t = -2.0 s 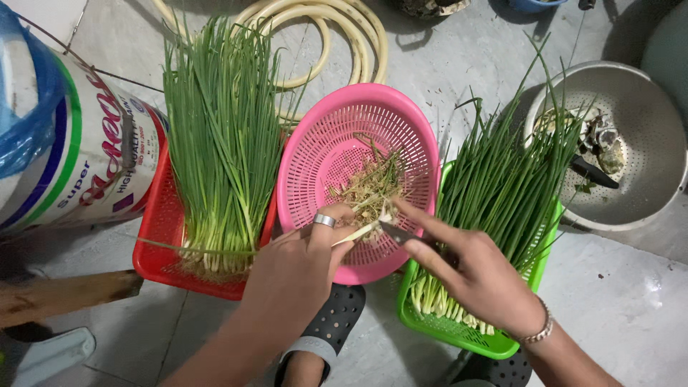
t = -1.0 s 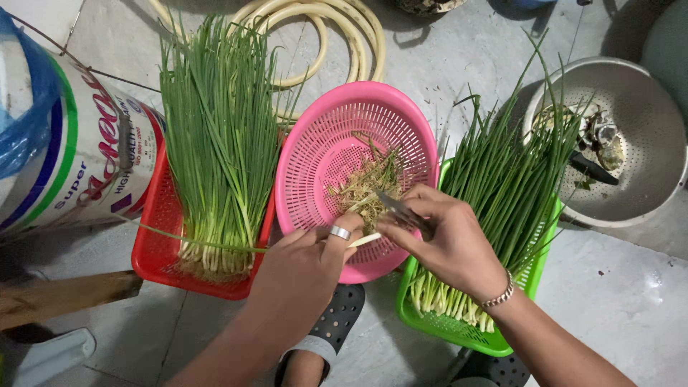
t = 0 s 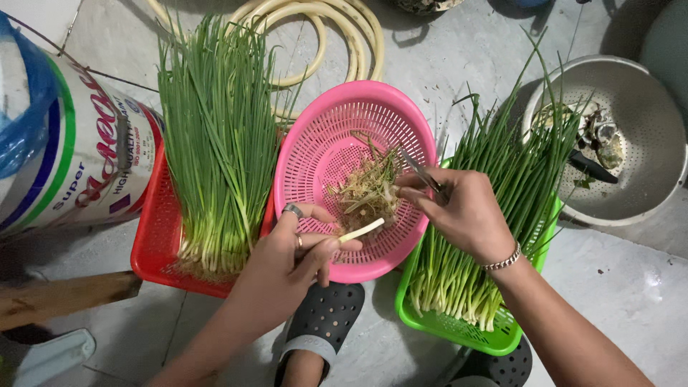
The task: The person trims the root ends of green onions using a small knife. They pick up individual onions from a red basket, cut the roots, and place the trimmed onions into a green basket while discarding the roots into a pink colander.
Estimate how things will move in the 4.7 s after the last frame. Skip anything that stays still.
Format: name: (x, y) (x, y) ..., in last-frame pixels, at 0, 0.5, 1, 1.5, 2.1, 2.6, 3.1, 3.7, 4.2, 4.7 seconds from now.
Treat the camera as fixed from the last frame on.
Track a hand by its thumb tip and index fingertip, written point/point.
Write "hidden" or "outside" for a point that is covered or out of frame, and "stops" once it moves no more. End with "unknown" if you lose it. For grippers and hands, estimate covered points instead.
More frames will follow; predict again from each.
small knife: (428, 180) (413, 231) (447, 268) (414, 287) (419, 212) (424, 194) (411, 168) (487, 250) hidden hidden
single green onion: (274, 258) (285, 244) (329, 197) (305, 194) (342, 241) (352, 247) (348, 248) (421, 243) (494, 234) hidden
left hand: (333, 239)/(330, 231) (354, 246)/(350, 224) (343, 221)/(367, 204) (300, 182)/(334, 187) (352, 249)/(362, 274) (358, 254)/(365, 282) (352, 255)/(356, 283) (410, 195)/(431, 208) (378, 187)/(392, 179) (221, 210)/(218, 207)
right hand: (402, 199)/(395, 185) (385, 247)/(378, 243) (410, 271)/(399, 267) (373, 309)/(365, 308) (416, 218)/(391, 169) (410, 200)/(380, 166) (399, 174)/(382, 143) (452, 255)/(438, 253) (472, 291)/(472, 282) (496, 292)/(494, 287)

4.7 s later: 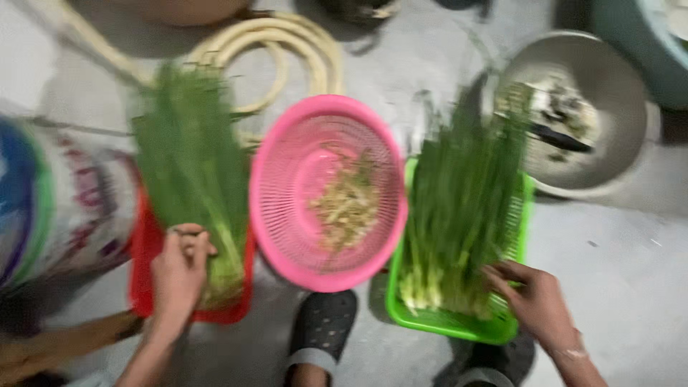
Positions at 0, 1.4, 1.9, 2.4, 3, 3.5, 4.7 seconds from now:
small knife: hidden (478, 279) (426, 279) (399, 252) (392, 255) (380, 253) (375, 248)
small bunch of green onions: hidden (213, 229) (209, 190) (290, 277) (286, 280) (281, 282) (265, 278)
left hand: (204, 237)/(202, 236) (216, 285)/(234, 268) (270, 238)/(277, 229) (352, 249)/(359, 236) (355, 246)/(343, 272) (349, 249)/(342, 265) (339, 248)/(332, 250)
right hand: (483, 277)/(482, 272) (459, 284)/(451, 281) (402, 287)/(389, 268) (408, 261)/(375, 229) (404, 264)/(373, 233) (386, 255)/(365, 241) (377, 261)/(354, 226)

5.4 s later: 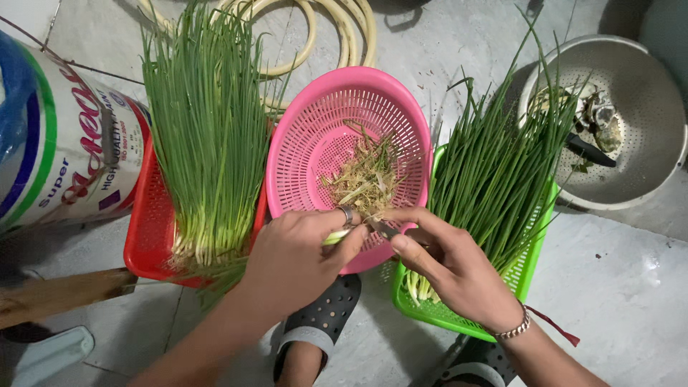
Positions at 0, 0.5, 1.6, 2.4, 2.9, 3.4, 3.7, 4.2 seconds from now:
small knife: (396, 235) (392, 236) (392, 227) (435, 206) (421, 203) (419, 216) (423, 210) (455, 197)
small bunch of green onions: (282, 256) (282, 257) (286, 261) (297, 266) (300, 270) (318, 265) stops
left hand: (361, 233)/(339, 243) (360, 236)/(336, 247) (358, 242)/(346, 243) (346, 226)/(347, 236) (345, 216)/(362, 221) (355, 226)/(356, 236) (350, 227)/(350, 229) (346, 224)/(349, 230)
right hand: (395, 243)/(375, 222) (391, 242)/(373, 226) (392, 234)/(377, 208) (405, 206)/(405, 194) (380, 230)/(387, 208) (365, 230)/(367, 234) (375, 224)/(380, 229) (404, 195)/(403, 200)

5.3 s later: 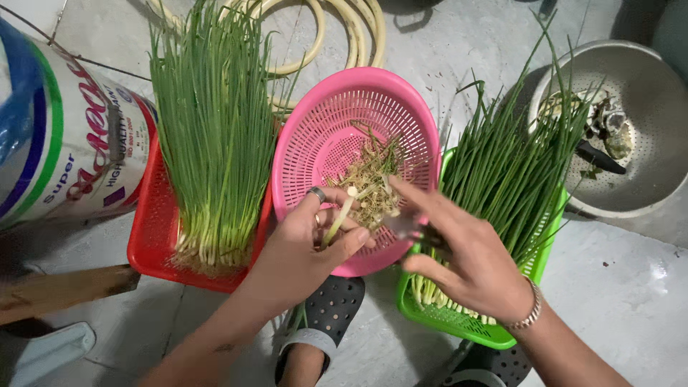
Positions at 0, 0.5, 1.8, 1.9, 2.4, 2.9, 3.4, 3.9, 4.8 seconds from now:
small knife: (414, 231) (396, 242) (395, 242) (394, 242) (396, 243) (416, 218) (434, 206) (448, 203) (434, 214)
small bunch of green onions: (312, 269) (311, 269) (311, 272) (312, 272) (311, 272) (311, 272) (312, 271) (316, 269) (323, 279)
left hand: (363, 235)/(354, 210) (362, 230)/(355, 207) (360, 230)/(355, 204) (359, 229)/(355, 203) (361, 231)/(353, 202) (363, 236)/(353, 207) (364, 232)/(355, 205) (357, 225)/(356, 208) (391, 239)/(388, 249)
right hand: (398, 262)/(392, 186) (401, 258)/(382, 210) (401, 259)/(379, 213) (402, 258)/(378, 215) (401, 257)/(376, 218) (419, 233)/(397, 195) (438, 216)/(415, 179) (408, 205)/(401, 192) (391, 215)/(376, 210)

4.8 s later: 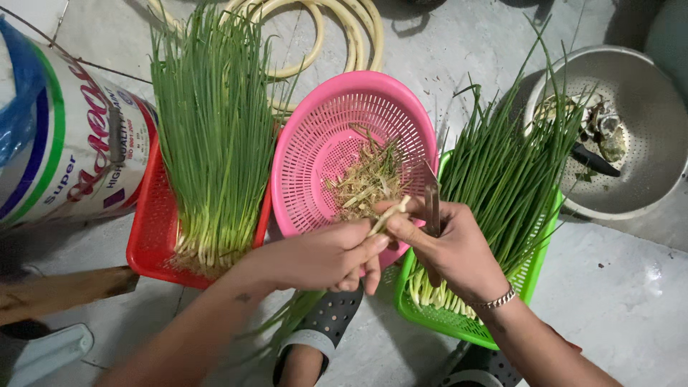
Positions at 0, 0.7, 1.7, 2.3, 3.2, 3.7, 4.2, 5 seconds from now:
small knife: (432, 217) (564, 223) (436, 243) (407, 237) (433, 202) (383, 239) (417, 232) (435, 210)
small bunch of green onions: (323, 282) (392, 235) (351, 185) (377, 208) (361, 217) (371, 227) (371, 231) (348, 247)
left hand: (389, 242)/(387, 252) (438, 281)/(448, 248) (357, 209)/(380, 225) (376, 236)/(364, 272) (360, 235)/(374, 258) (362, 243)/(352, 276) (363, 248)/(364, 273) (343, 258)/(368, 268)
right hand: (390, 218)/(374, 213) (526, 206)/(505, 199) (442, 252)/(410, 204) (414, 247)/(391, 197) (435, 219)/(419, 194) (388, 250)/(371, 192) (397, 235)/(374, 207) (429, 218)/(405, 181)

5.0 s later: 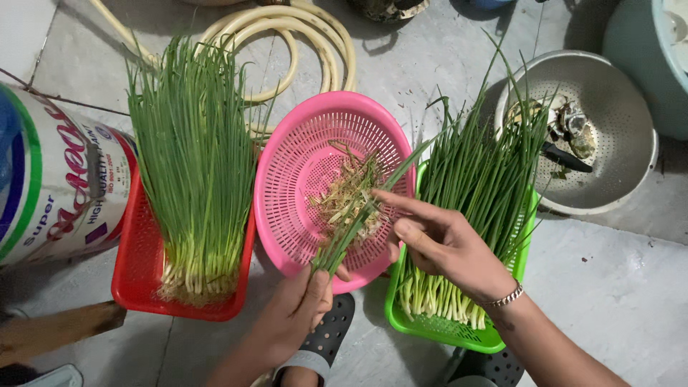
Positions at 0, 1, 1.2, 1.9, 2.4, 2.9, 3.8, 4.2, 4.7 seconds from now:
small knife: (406, 219) (420, 185) (419, 191) (411, 185) (408, 191) (404, 179) (415, 182) (411, 288) (482, 286)
small bunch of green onions: (328, 261) (316, 277) (307, 282) (305, 284) (285, 295) (285, 301) (258, 280) (341, 210) (476, 207)
left hand: (323, 273)/(350, 281) (310, 291)/(334, 299) (303, 293)/(329, 299) (303, 296)/(325, 304) (274, 310)/(300, 323) (276, 330)/(282, 308) (256, 289)/(276, 297) (344, 218)/(364, 222) (448, 206)/(436, 189)
right hand: (400, 228)/(376, 193) (423, 187)/(400, 159) (422, 195)/(406, 155) (411, 191)/(390, 166) (401, 196)/(384, 175) (402, 183)/(383, 160) (385, 183)/(383, 179) (377, 289)/(367, 279) (443, 277)/(451, 285)

